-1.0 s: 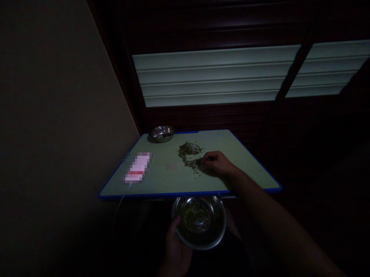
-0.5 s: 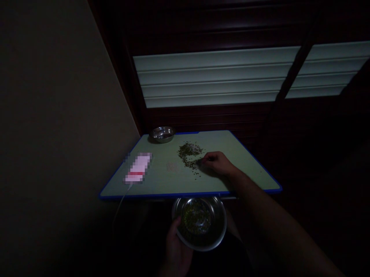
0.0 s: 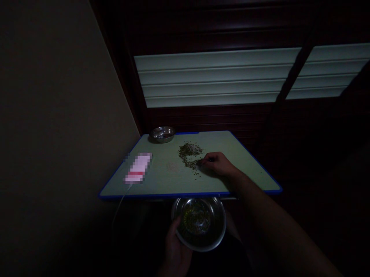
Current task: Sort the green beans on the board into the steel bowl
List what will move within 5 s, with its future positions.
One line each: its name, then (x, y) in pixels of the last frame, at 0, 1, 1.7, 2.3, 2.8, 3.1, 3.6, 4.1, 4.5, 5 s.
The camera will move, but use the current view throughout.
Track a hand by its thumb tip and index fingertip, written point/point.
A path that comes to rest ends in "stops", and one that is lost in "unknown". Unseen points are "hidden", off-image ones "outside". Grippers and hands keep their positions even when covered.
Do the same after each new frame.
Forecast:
clear plastic spoon: (198, 164) (198, 163) (198, 163) (198, 165) (196, 171) (195, 174) (189, 184) (188, 178) (173, 185) (180, 183)
left hand: (180, 217)/(184, 207) (180, 217)/(183, 206) (181, 217)/(183, 207) (181, 217)/(185, 207) (180, 217)/(183, 207) (180, 216)/(184, 206) (184, 214)/(187, 209) (184, 212)/(188, 207) (187, 213)/(193, 210) (184, 212)/(188, 206)
right hand: (203, 165)/(202, 165) (203, 165)/(201, 165) (203, 166)/(202, 167) (200, 167)/(200, 167) (198, 171)/(198, 171) (199, 176)/(197, 172) (197, 187)/(197, 186) (193, 182)/(194, 182) (180, 189)/(182, 188) (189, 186)/(190, 184)

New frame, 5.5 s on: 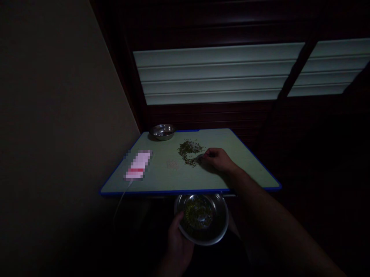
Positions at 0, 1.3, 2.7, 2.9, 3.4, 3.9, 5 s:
right hand: (203, 157)/(206, 159) (204, 158)/(205, 160) (204, 160)/(205, 162) (204, 161)/(206, 163) (203, 165)/(203, 165) (204, 163)/(205, 164) (204, 161)/(205, 163)

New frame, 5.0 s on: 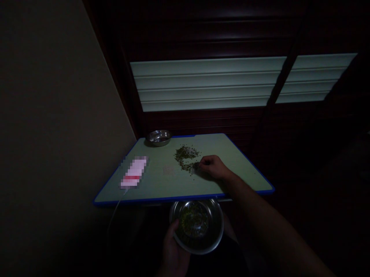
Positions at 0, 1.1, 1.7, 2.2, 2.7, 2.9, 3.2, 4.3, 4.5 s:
clear plastic spoon: (195, 165) (194, 167) (192, 168) (193, 166) (194, 165) (194, 164) (194, 164) (189, 168) (188, 168)
right hand: (199, 167)/(200, 169) (196, 167)/(197, 169) (195, 168)/(196, 170) (195, 167)/(196, 170) (196, 166)/(197, 169) (197, 166)/(198, 168) (198, 165)/(199, 167) (193, 169)/(191, 168) (192, 170)/(190, 169)

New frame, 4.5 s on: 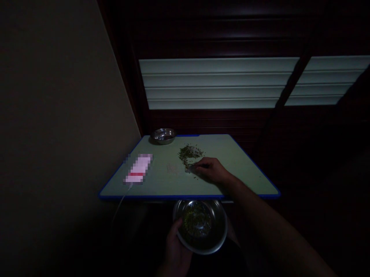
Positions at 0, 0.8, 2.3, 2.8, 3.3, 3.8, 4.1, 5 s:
clear plastic spoon: (191, 168) (196, 165) (206, 163) (204, 162) (203, 163) (202, 163) (197, 170) (191, 186)
right hand: (196, 169)/(194, 169) (200, 166)/(201, 167) (207, 165)/(209, 166) (206, 163)/(208, 165) (206, 165)/(207, 165) (205, 166)/(207, 167) (200, 172)/(199, 170) (195, 189)/(193, 185)

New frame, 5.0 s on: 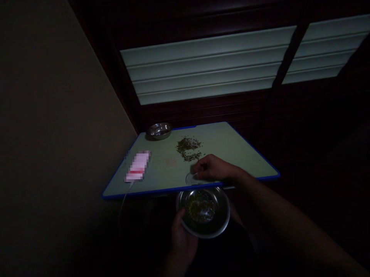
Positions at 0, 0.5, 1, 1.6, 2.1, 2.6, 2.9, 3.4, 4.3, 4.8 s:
clear plastic spoon: (191, 177) (198, 153) (205, 147) (200, 153) (199, 156) (209, 158) (206, 159) (205, 155) stops
right hand: (196, 179)/(194, 175) (202, 154)/(204, 155) (210, 148)/(208, 148) (205, 153)/(203, 153) (203, 155)/(203, 155) (212, 157)/(217, 158) (209, 162)/(214, 162) (210, 156)/(212, 157) (209, 159)/(212, 160) (206, 160)/(211, 161)

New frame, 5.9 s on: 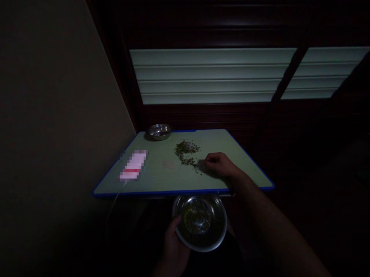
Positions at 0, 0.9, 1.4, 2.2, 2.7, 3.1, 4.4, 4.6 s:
clear plastic spoon: (201, 162) (201, 161) (200, 162) (196, 163) (192, 168) (197, 166) (202, 156) (202, 158)
right hand: (203, 164)/(207, 167) (203, 162)/(205, 165) (202, 163)/(205, 166) (199, 165)/(202, 168) (195, 168)/(197, 169) (201, 169)/(202, 167) (208, 155)/(208, 157) (206, 158)/(207, 159)

